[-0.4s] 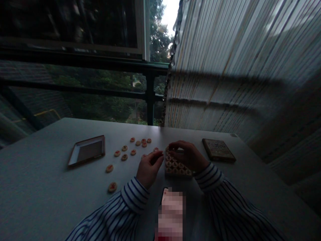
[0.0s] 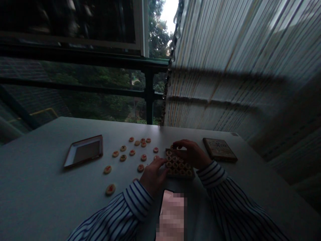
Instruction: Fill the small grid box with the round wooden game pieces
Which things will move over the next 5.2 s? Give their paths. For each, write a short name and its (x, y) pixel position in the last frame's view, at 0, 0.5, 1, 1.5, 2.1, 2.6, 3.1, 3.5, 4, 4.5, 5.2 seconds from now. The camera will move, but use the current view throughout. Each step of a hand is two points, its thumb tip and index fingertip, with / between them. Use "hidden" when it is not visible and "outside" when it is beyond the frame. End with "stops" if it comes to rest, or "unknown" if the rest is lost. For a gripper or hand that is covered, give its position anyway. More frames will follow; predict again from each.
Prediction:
right hand: (174, 152)/(172, 147) (175, 151)/(174, 148) (176, 152)/(175, 150) (176, 154)/(176, 153) stops

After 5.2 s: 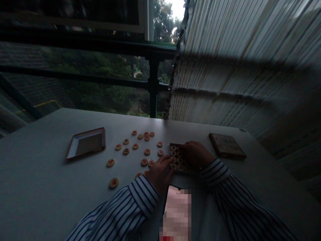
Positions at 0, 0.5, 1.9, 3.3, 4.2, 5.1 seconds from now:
left hand: (172, 169)/(175, 160) (172, 169)/(175, 160) (172, 168)/(174, 159) (125, 138)/(123, 134) (127, 141)/(128, 136) (128, 140)/(128, 133)
right hand: (183, 151)/(180, 150) (184, 149)/(182, 149) (187, 143)/(185, 144) (187, 140)/(186, 140) (142, 152)/(139, 150) (145, 152)/(141, 149)

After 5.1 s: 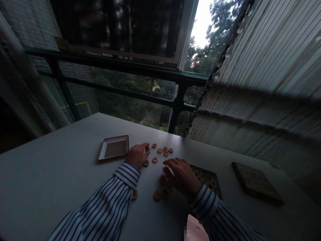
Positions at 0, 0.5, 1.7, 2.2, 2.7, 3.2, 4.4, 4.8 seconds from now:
round wooden game piece: (147, 149) (152, 148) (180, 162) (185, 166) (187, 175) (190, 177) stops
left hand: (149, 152)/(150, 145) (154, 152)/(154, 145) (181, 167)/(184, 155) (185, 171)/(187, 161) (188, 180)/(189, 167) (190, 183)/(187, 169) (189, 176)/(185, 172) (190, 175)/(187, 173)
right hand: (166, 169)/(162, 164) (171, 164)/(168, 159) (197, 171)/(193, 165) (201, 171)/(196, 170) (194, 177)/(191, 177) stops

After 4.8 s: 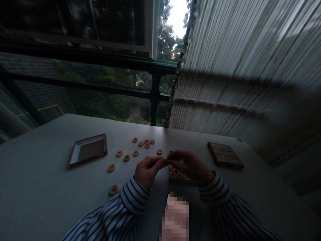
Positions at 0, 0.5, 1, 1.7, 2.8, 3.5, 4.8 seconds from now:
round wooden game piece: (166, 161) (166, 162) (166, 162) (167, 163) (185, 152) (188, 156) hidden
left hand: (166, 160)/(165, 158) (165, 160)/(163, 159) (165, 160)/(164, 158) (166, 161)/(164, 158) (170, 177)/(173, 169) stops
right hand: (168, 162)/(166, 162) (170, 161)/(167, 161) (169, 161)/(166, 160) (169, 167)/(166, 162) (185, 154)/(183, 151) (186, 157)/(186, 155) (185, 157)/(186, 156)

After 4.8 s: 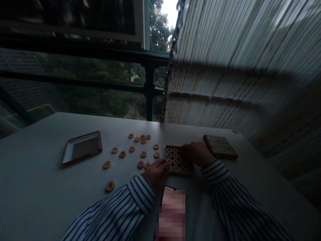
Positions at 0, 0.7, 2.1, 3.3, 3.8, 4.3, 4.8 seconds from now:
left hand: (165, 171)/(170, 164) (165, 172)/(170, 164) (166, 173)/(170, 164) (166, 172)/(171, 164) (167, 171)/(170, 163) (162, 161)/(164, 156) (132, 150)/(133, 145)
right hand: (182, 150)/(182, 150) (183, 151)/(183, 150) (184, 153)/(183, 153) (184, 152)/(184, 153) (182, 149)/(183, 149) (180, 148)/(177, 145) (168, 151)/(167, 151)

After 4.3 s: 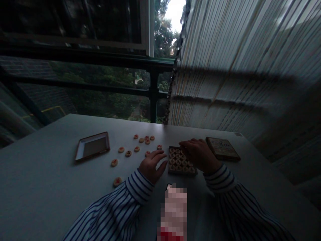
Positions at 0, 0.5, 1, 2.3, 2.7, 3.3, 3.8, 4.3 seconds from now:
round wooden game piece: (128, 153) hidden hidden hidden (130, 149) (136, 149) (148, 150) (164, 150)
left hand: (165, 161)/(167, 156) (138, 149)/(138, 145) (128, 151)/(130, 147) (130, 154)/(133, 148) (130, 152)/(132, 144) (136, 151)/(137, 144) (148, 153)/(150, 145) (164, 153)/(167, 146)
right hand: (182, 148)/(179, 146) (171, 151)/(170, 152) (152, 160)/(151, 159) (150, 164)/(150, 162) (152, 162)/(151, 159) (165, 150)/(163, 149) (180, 147)/(177, 144) (188, 144)/(184, 142)

